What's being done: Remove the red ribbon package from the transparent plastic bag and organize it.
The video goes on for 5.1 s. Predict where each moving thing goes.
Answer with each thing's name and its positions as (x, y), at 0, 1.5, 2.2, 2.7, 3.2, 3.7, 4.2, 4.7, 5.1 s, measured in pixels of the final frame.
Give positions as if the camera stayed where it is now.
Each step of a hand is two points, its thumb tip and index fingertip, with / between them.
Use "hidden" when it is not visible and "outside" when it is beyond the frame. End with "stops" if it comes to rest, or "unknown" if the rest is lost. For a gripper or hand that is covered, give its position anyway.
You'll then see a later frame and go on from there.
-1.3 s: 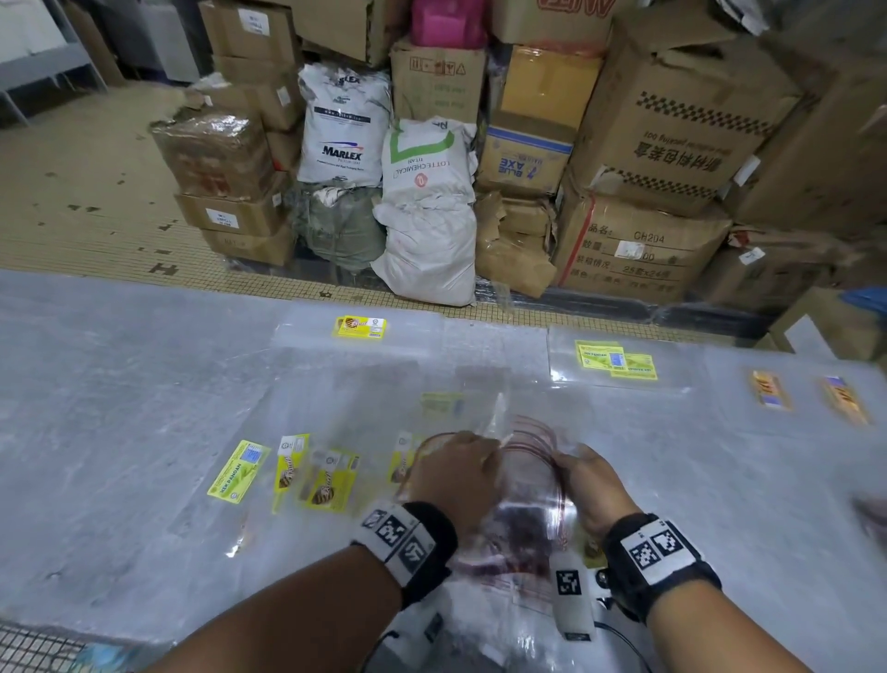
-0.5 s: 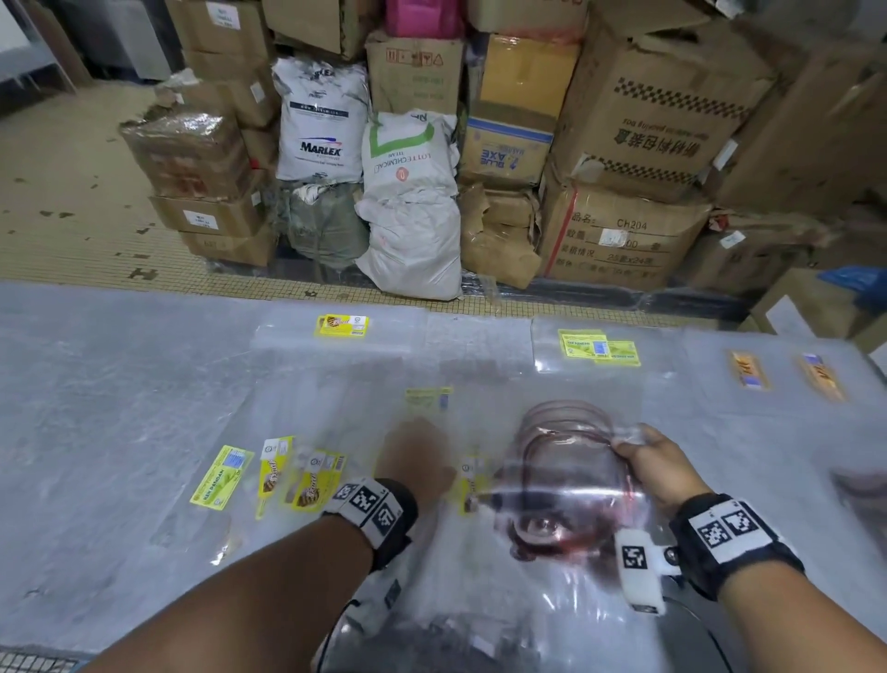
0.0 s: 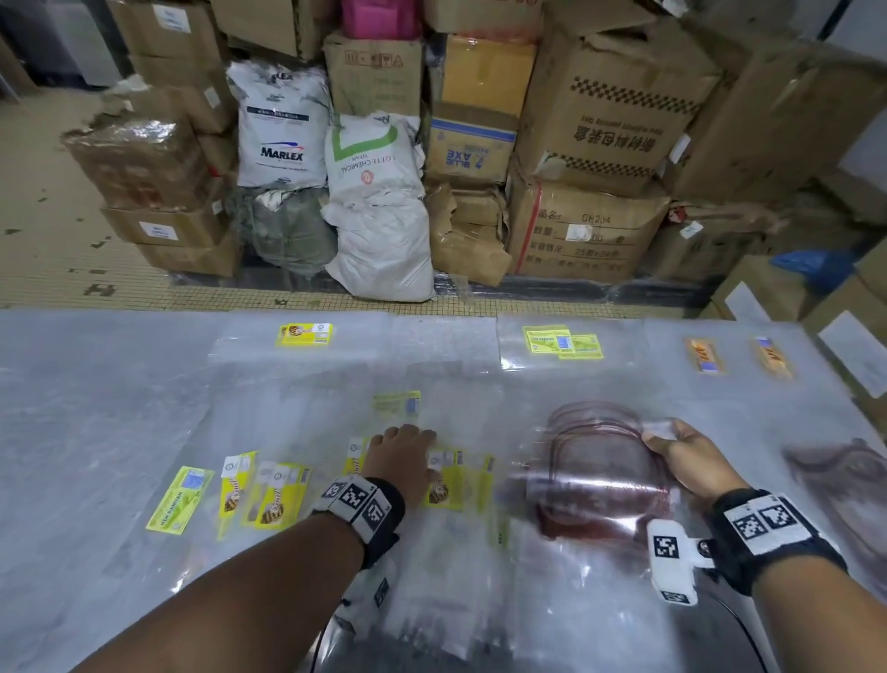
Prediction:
bunch of clear bags with red ribbon pattern: (599, 475) (570, 394) (605, 401) (671, 380) (681, 401) (664, 389) (660, 389) stops
left hand: (439, 465)/(432, 429) (554, 357)/(569, 361) (551, 349)/(571, 360) (624, 314)/(636, 325) (630, 359)/(636, 356) (612, 346)/(629, 360) (592, 371)/(595, 355) (581, 366)/(569, 347) (586, 375)/(560, 343)
right hand: (645, 435)/(639, 434) (645, 400)/(662, 360) (706, 390)/(709, 391) (776, 391)/(786, 389) (775, 401)/(783, 395) (744, 413)/(746, 403) (754, 393)/(745, 391) (758, 393)/(749, 382) (769, 392)/(760, 399)

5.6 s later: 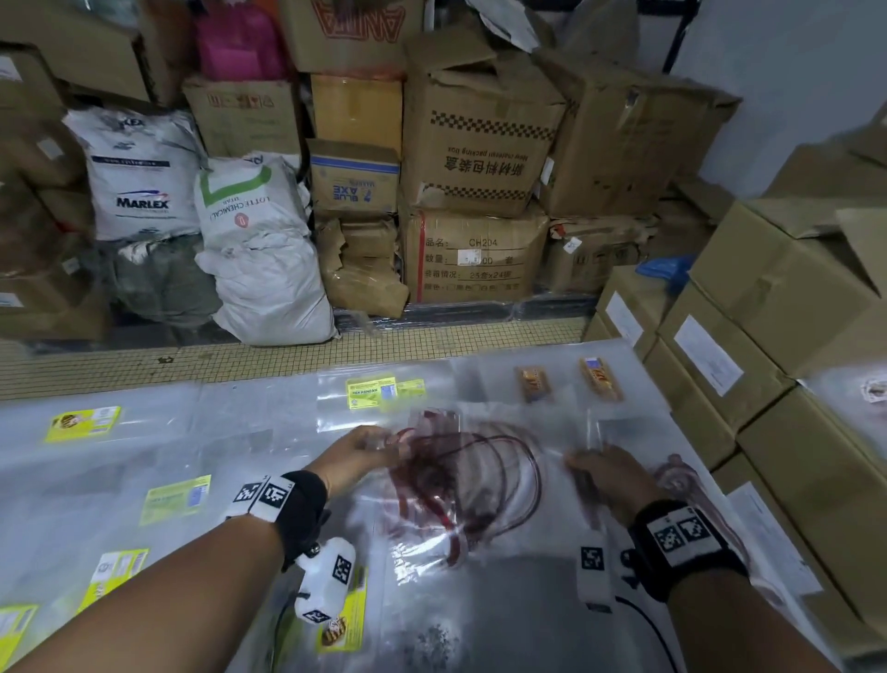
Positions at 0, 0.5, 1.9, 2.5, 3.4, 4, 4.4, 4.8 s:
bunch of clear bags with red ribbon pattern: (468, 483) (488, 469) (500, 537) (497, 547) (518, 524) (511, 458) (518, 413) (559, 427)
left hand: (421, 452)/(402, 439) (419, 454)/(425, 441) (442, 487)/(414, 439) (460, 531)/(480, 459) (532, 457)/(527, 456) (488, 405)/(495, 395) (495, 366)/(494, 351) (518, 395)/(515, 375)
right hand: (567, 461)/(568, 469) (592, 461)/(590, 466) (585, 504)/(592, 505) (591, 524)/(616, 511) (595, 465)/(597, 460) (565, 414)/(566, 417) (566, 378)/(576, 364) (600, 386)/(614, 360)

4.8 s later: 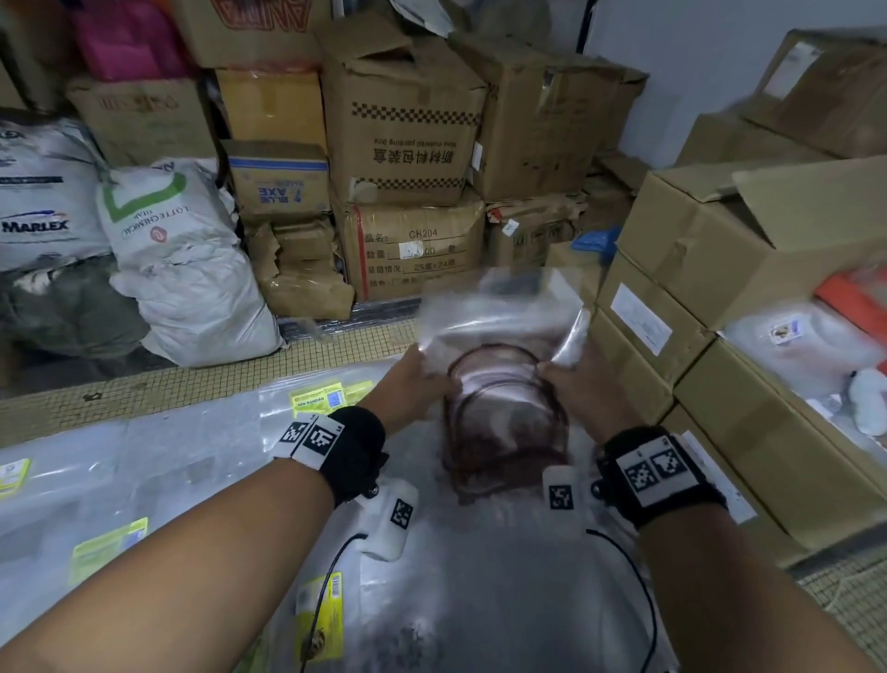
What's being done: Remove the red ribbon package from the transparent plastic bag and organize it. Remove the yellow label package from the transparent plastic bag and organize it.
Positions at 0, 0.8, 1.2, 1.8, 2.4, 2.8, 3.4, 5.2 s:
bunch of clear bags with red ribbon pattern: (503, 409) (648, 491) (631, 497) (631, 507) (642, 510) (656, 530) stops
left hand: (461, 383)/(455, 364) (590, 473)/(576, 464) (586, 479)/(566, 473) (584, 474)/(577, 434) (583, 462)/(569, 434) (579, 459)/(565, 432) (573, 442)/(579, 430) (568, 435)/(573, 434)
right hand: (538, 364)/(549, 337) (661, 427)/(660, 404) (640, 425)/(640, 405) (657, 455)/(675, 435) (699, 503)/(734, 493) unknown

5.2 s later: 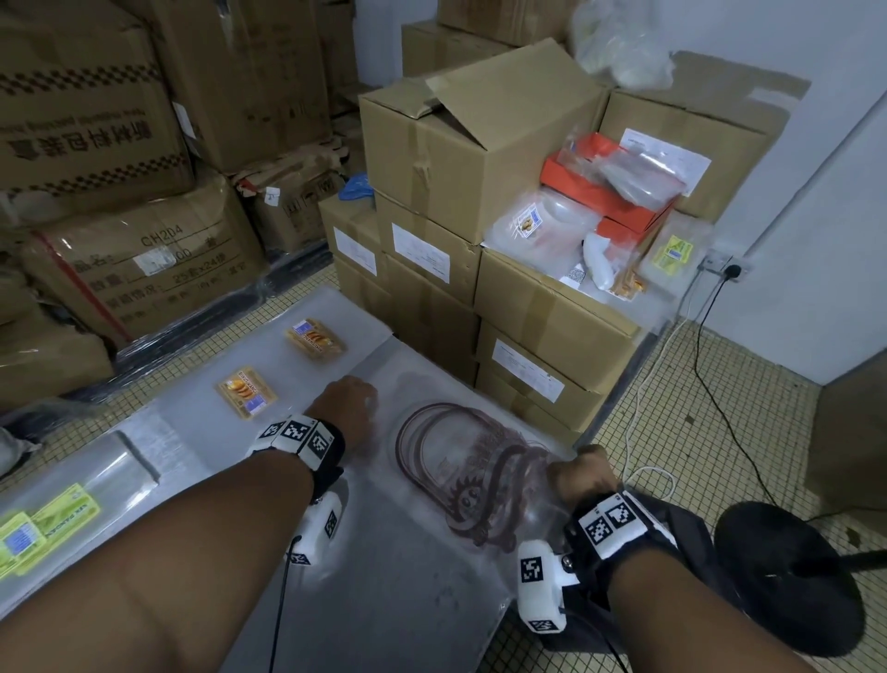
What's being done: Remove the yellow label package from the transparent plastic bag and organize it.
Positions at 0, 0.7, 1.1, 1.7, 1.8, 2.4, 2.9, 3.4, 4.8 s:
bunch of clear bags with red ribbon pattern: (468, 469) (426, 459) (426, 459) (426, 459) (426, 459) hidden hidden hidden hidden
left hand: (364, 416)/(372, 412) (274, 393)/(265, 362) outside outside outside outside outside outside outside
right hand: (556, 468)/(573, 463) (385, 377)/(401, 354) (71, 500)/(101, 441) outside outside outside outside outside outside

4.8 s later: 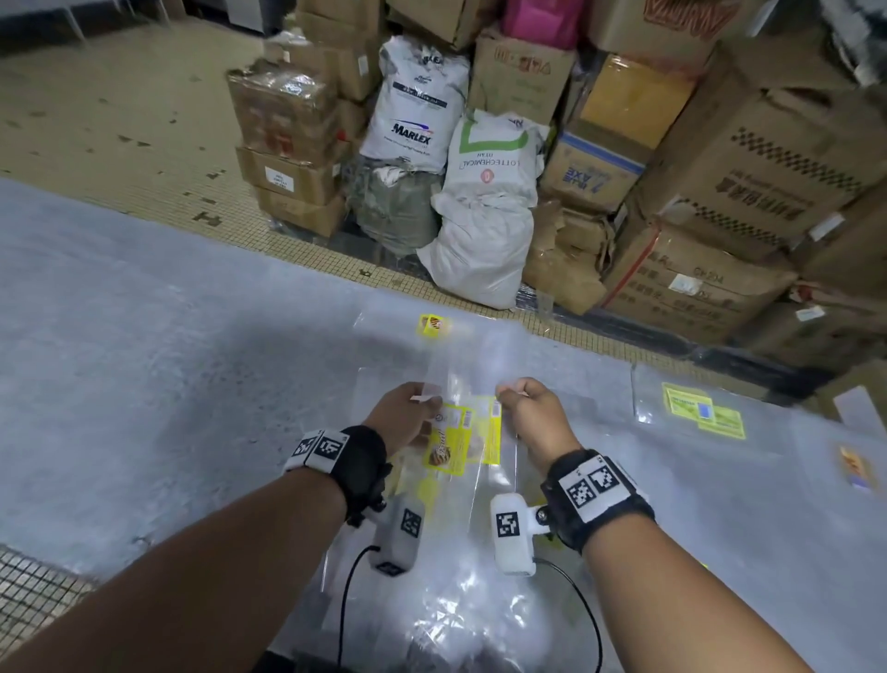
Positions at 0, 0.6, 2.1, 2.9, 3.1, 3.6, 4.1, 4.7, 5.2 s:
stack of clear bags with yellow labels: (460, 437) (358, 433) (328, 444) (354, 445) (335, 440) (311, 452) (349, 463) (389, 485) (414, 489)
left hand: (439, 398)/(441, 395) (359, 390)/(360, 388) (325, 411)/(327, 416) (360, 397)/(357, 407) (333, 404)/(333, 404) (304, 419)/(308, 419) (350, 426)/(355, 423) (402, 446)/(403, 440) (429, 443)/(423, 444)
right hand: (500, 391)/(510, 400) (428, 456)/(458, 470) (437, 456)/(440, 456) (400, 392)/(404, 392) (404, 395)/(409, 398) (481, 441)/(508, 428) (442, 469)/(446, 447) (460, 432)/(450, 424) (474, 438)/(455, 410)

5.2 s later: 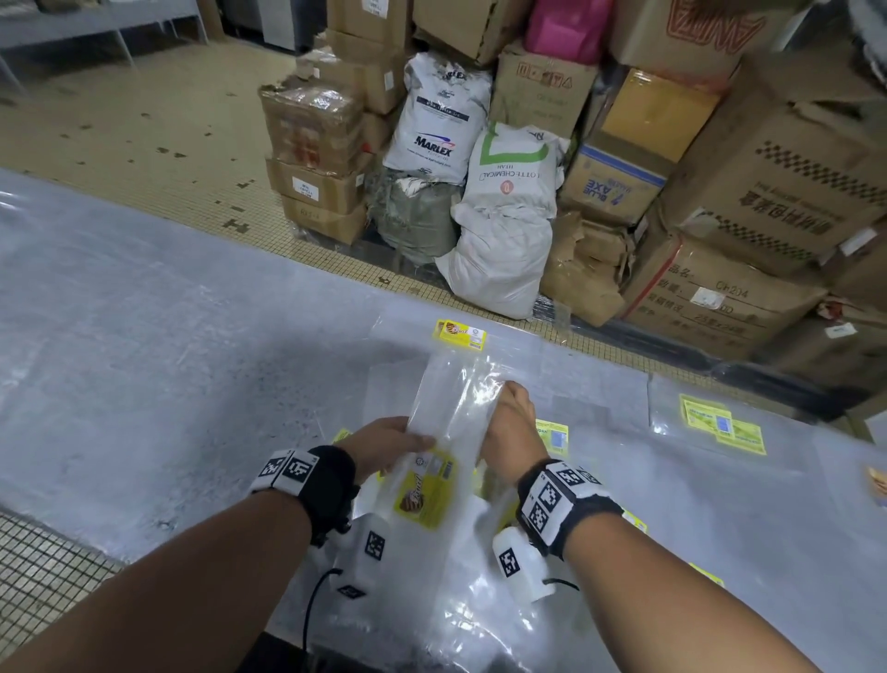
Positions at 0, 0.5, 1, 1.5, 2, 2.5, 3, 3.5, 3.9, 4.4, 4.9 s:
stack of clear bags with yellow labels: (425, 486) (422, 475) (446, 463) (481, 457) (454, 445) (480, 487) (506, 496) (463, 471) (446, 479) (483, 494) (471, 479)
clear bag with yellow label: hidden hidden hidden hidden (519, 530) (519, 530) (519, 530) (519, 530) (509, 551) (499, 494) hidden
clear bag with yellow label: hidden hidden hidden hidden hidden hidden hidden hidden (624, 530) (617, 535) (609, 541)
left hand: (441, 442)/(436, 444) (425, 436)/(426, 426) (455, 413)/(455, 414) (483, 404)/(470, 405) (456, 408)/(452, 398) (487, 455)/(483, 452) (511, 469)/(504, 454) (462, 438)/(455, 428) (444, 447)/(447, 448) (486, 461)/(486, 458) (466, 449)/(467, 442)
right hand: (486, 441)/(468, 412) (493, 421)/(512, 420) (514, 412)/(499, 405) (496, 419)/(492, 401) (568, 470)/(571, 474) (572, 517)/(605, 525) (563, 452)/(578, 462) (547, 458)/(561, 470) (534, 512)/(566, 496) (539, 419)/(538, 431) (613, 486)/(618, 494)

